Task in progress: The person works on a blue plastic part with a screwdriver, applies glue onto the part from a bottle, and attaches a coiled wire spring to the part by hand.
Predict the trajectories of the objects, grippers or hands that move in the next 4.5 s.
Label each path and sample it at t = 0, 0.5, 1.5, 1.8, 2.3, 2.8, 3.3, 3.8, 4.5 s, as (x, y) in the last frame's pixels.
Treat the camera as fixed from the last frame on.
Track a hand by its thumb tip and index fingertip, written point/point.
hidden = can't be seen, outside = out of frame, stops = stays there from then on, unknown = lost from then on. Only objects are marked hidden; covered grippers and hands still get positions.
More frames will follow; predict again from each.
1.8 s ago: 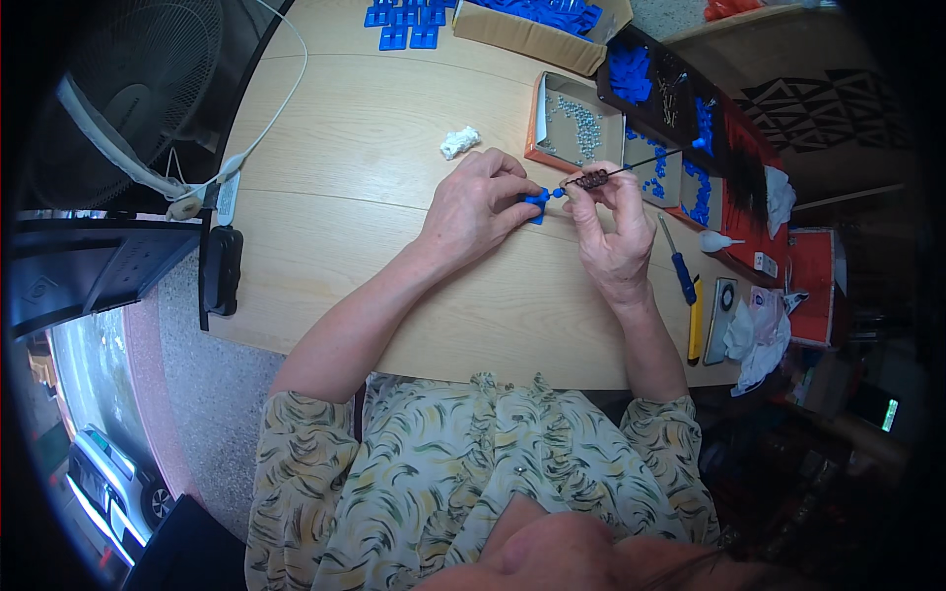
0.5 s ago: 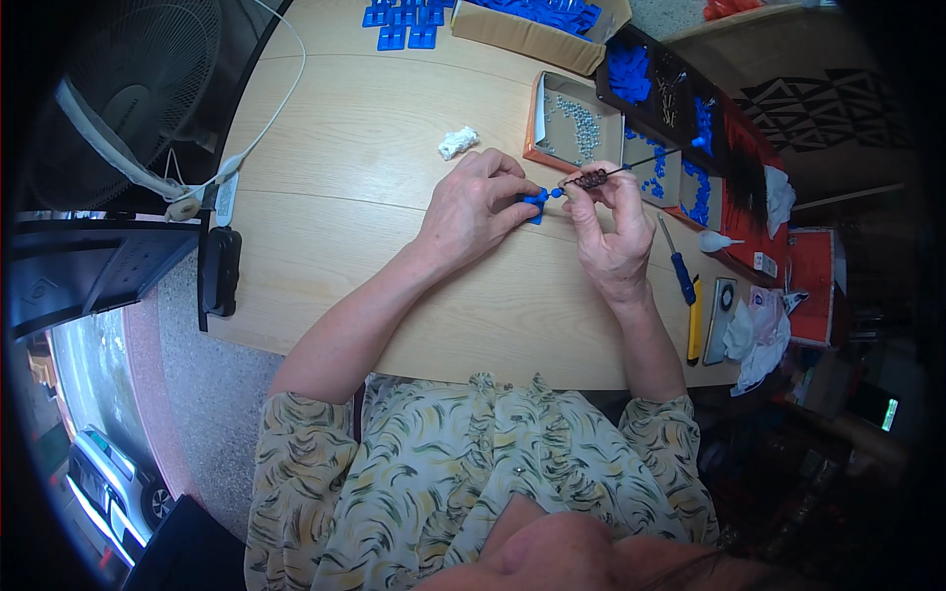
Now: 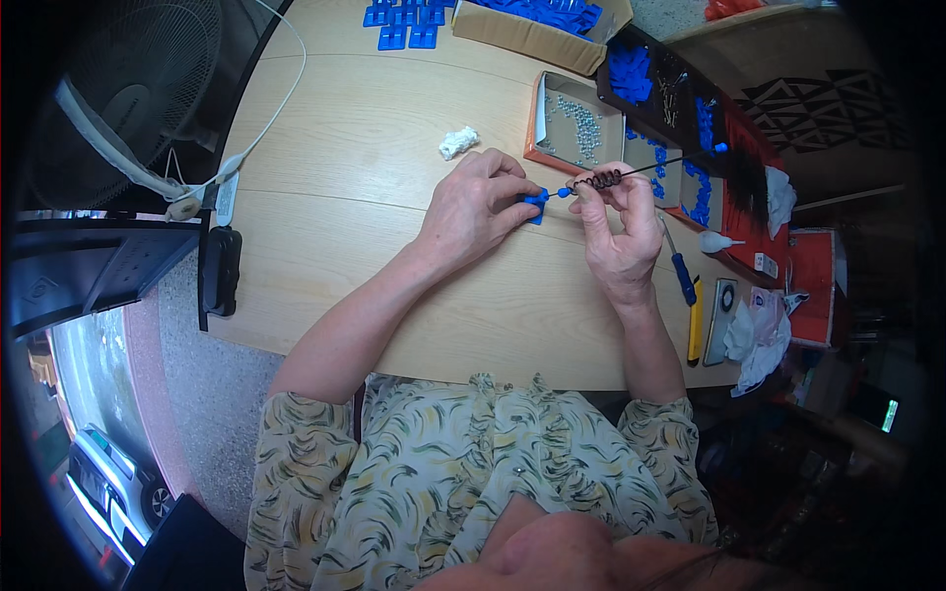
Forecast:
blue plastic base: (537, 205) (535, 205) (556, 227) (556, 224) (539, 198) (552, 201) (560, 138) (568, 130) (569, 134)
coiled wire spring with blue tip: (606, 179) (591, 178) (631, 152) (630, 165) (585, 161) (611, 134) (636, 82) (656, 16) (658, 18)
left hand: (532, 211)/(532, 193) (533, 211)/(532, 192) (559, 218)/(564, 206) (557, 214)/(565, 203) (543, 192)/(541, 181) (558, 189)/(560, 180) (562, 131)/(573, 116) (576, 113)/(582, 103) (579, 112)/(587, 105)
right hand: (576, 190)/(595, 171) (567, 190)/(581, 171) (613, 189)/(612, 157) (607, 193)/(610, 168) (566, 179)/(572, 169) (597, 159)/(596, 135) (609, 106)/(604, 86) (608, 76)/(597, 61) (615, 79)/(604, 63)

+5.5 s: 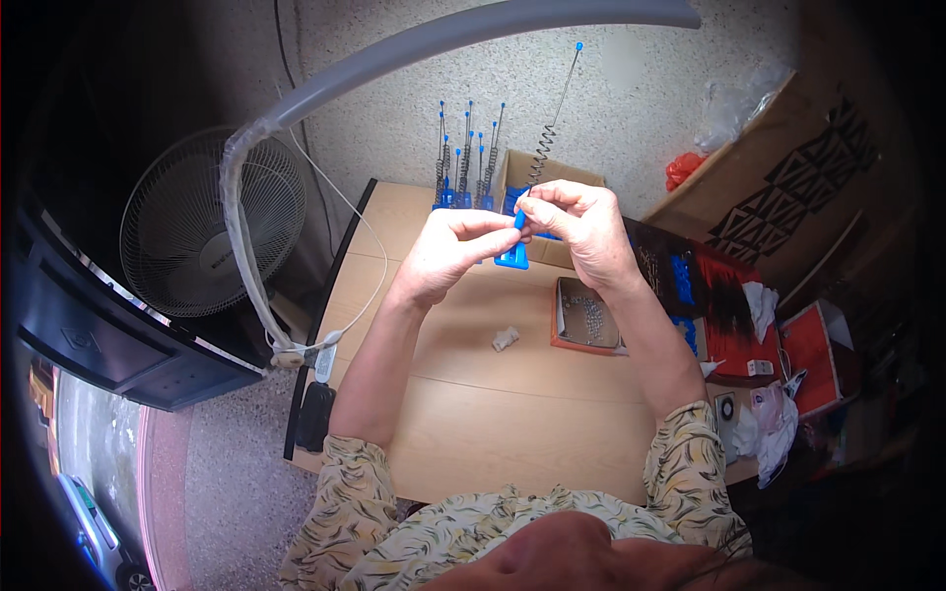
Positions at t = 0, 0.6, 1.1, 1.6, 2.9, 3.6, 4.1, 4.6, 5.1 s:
blue plastic base: (514, 250) (507, 244) (509, 245) (513, 248) (535, 274) (554, 315) (554, 378) stops
coiled wire spring with blue tip: (544, 148) (535, 142) (537, 143) (540, 145) (536, 168) (582, 239) (585, 354) (587, 348) (591, 347)
left hand: (517, 233)/(525, 228) (505, 228)/(514, 221) (510, 228)/(518, 222) (510, 232)/(518, 224) (528, 258)/(543, 256) (555, 305)/(561, 298) (554, 374)/(559, 366) (557, 373)/(561, 361) (557, 381)/(556, 363)
right hand: (530, 206)/(522, 204) (521, 197)/(514, 197) (525, 199)/(516, 200) (527, 201)/(519, 201) (588, 242)/(575, 238) (585, 294)/(580, 274) (577, 372)/(575, 351) (578, 368)/(588, 342) (568, 372)/(574, 362)

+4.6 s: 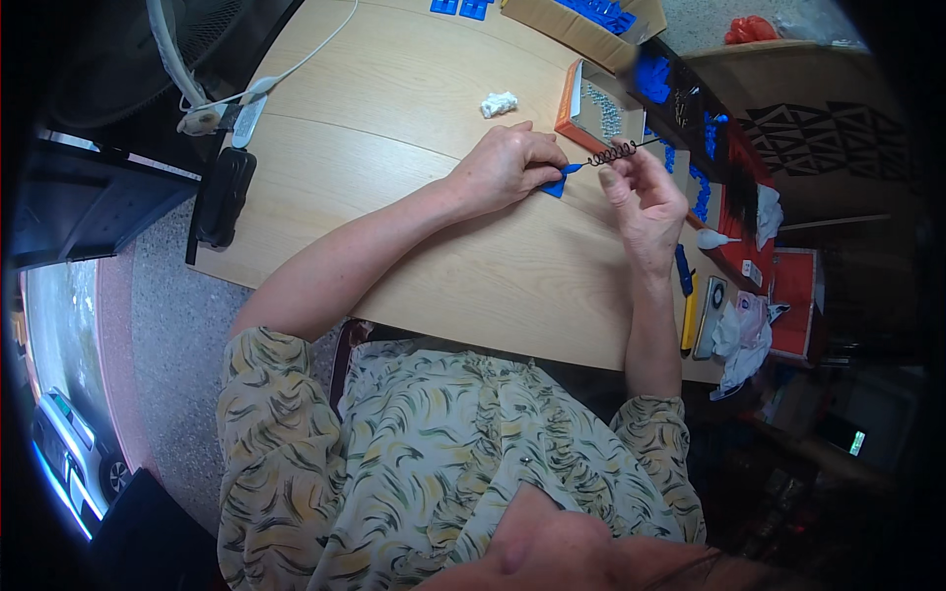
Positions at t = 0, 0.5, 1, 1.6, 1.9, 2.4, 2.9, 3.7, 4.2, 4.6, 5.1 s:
coiled wire spring with blue tip: (612, 154) (614, 155) (606, 151) (603, 154) (601, 156) (598, 152) (597, 150) (595, 152) stops
right hand: (596, 173)/(613, 147) (577, 177)/(587, 167) (605, 145)/(618, 130) (606, 141)/(610, 137) (606, 143)/(611, 136) (602, 135)/(606, 132) (594, 137)/(600, 142) stops

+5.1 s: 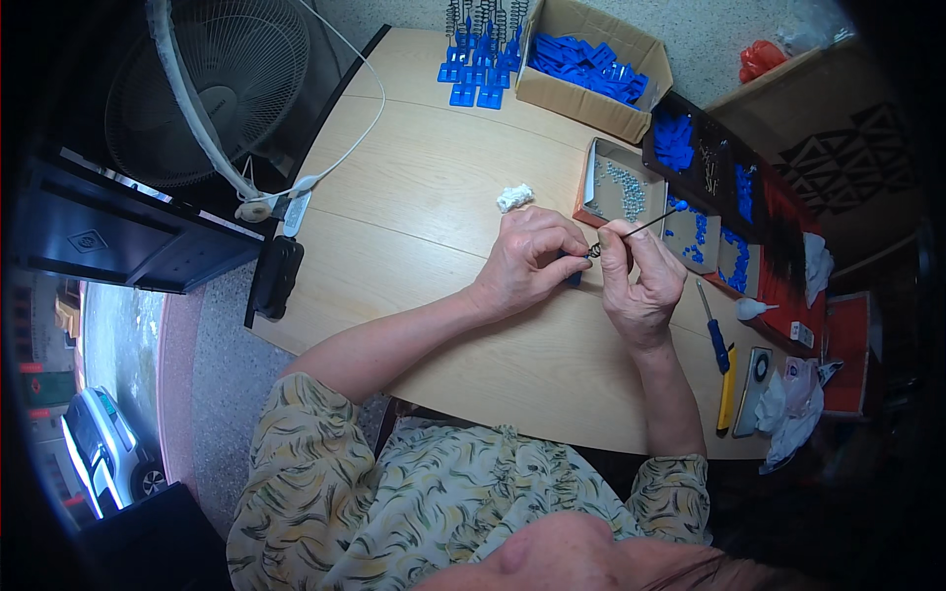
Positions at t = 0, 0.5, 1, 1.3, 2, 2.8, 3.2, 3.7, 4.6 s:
blue plastic base: (573, 278) (575, 278) (574, 276) (574, 276) (572, 275) (574, 254) (591, 213) (567, 125) (517, 72)
coiled wire spring with blue tip: (602, 247) (604, 246) (602, 246) (602, 246) (601, 245) (612, 229) (668, 132) (604, 8) outside
left hand: (584, 265)/(576, 259) (585, 265)/(577, 258) (586, 265)/(578, 259) (585, 264)/(577, 258) (586, 263)/(577, 256) (587, 273)/(595, 230) (592, 224)/(596, 180) (552, 102)/(576, 109) (504, 46)/(528, 56)
right hand: (605, 230)/(608, 226) (605, 228)/(607, 225) (606, 229)/(608, 225) (606, 228)/(608, 225) (603, 226)/(607, 223) (614, 209)/(616, 214) (682, 93)/(664, 118) outside/(594, 16) (558, 63)/(548, 50)

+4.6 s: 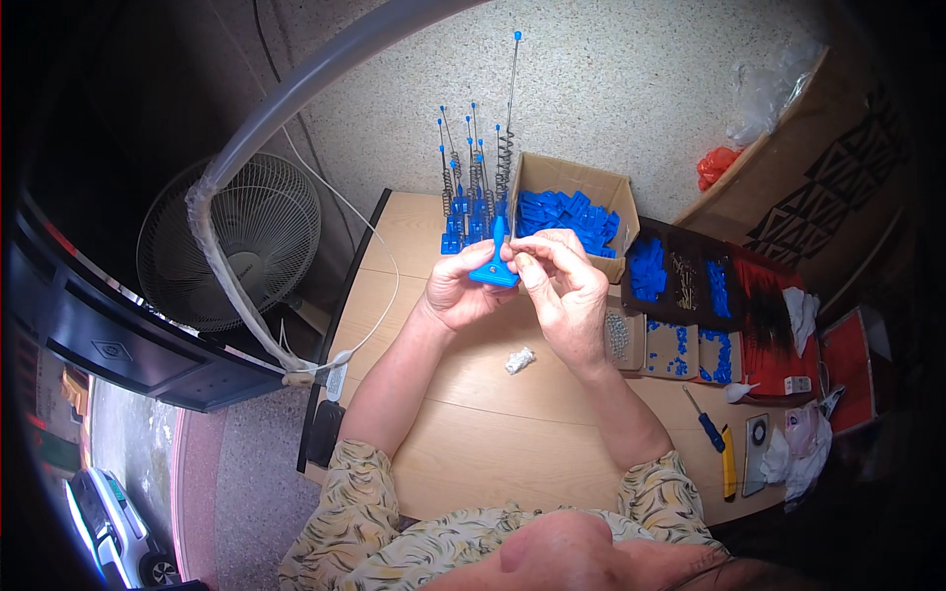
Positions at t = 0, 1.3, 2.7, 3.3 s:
blue plastic base: (495, 266) (545, 239) (571, 401) (573, 402)
coiled wire spring with blue tip: (506, 158) (615, 204) (603, 374) (613, 371)
left hand: (483, 244)/(502, 249) (528, 252)/(525, 238) (568, 398)/(566, 390) (571, 398)/(569, 388)
right hand: (525, 259)/(515, 248) (555, 247)/(554, 229) (587, 392)/(587, 380) (586, 394)/(582, 379)

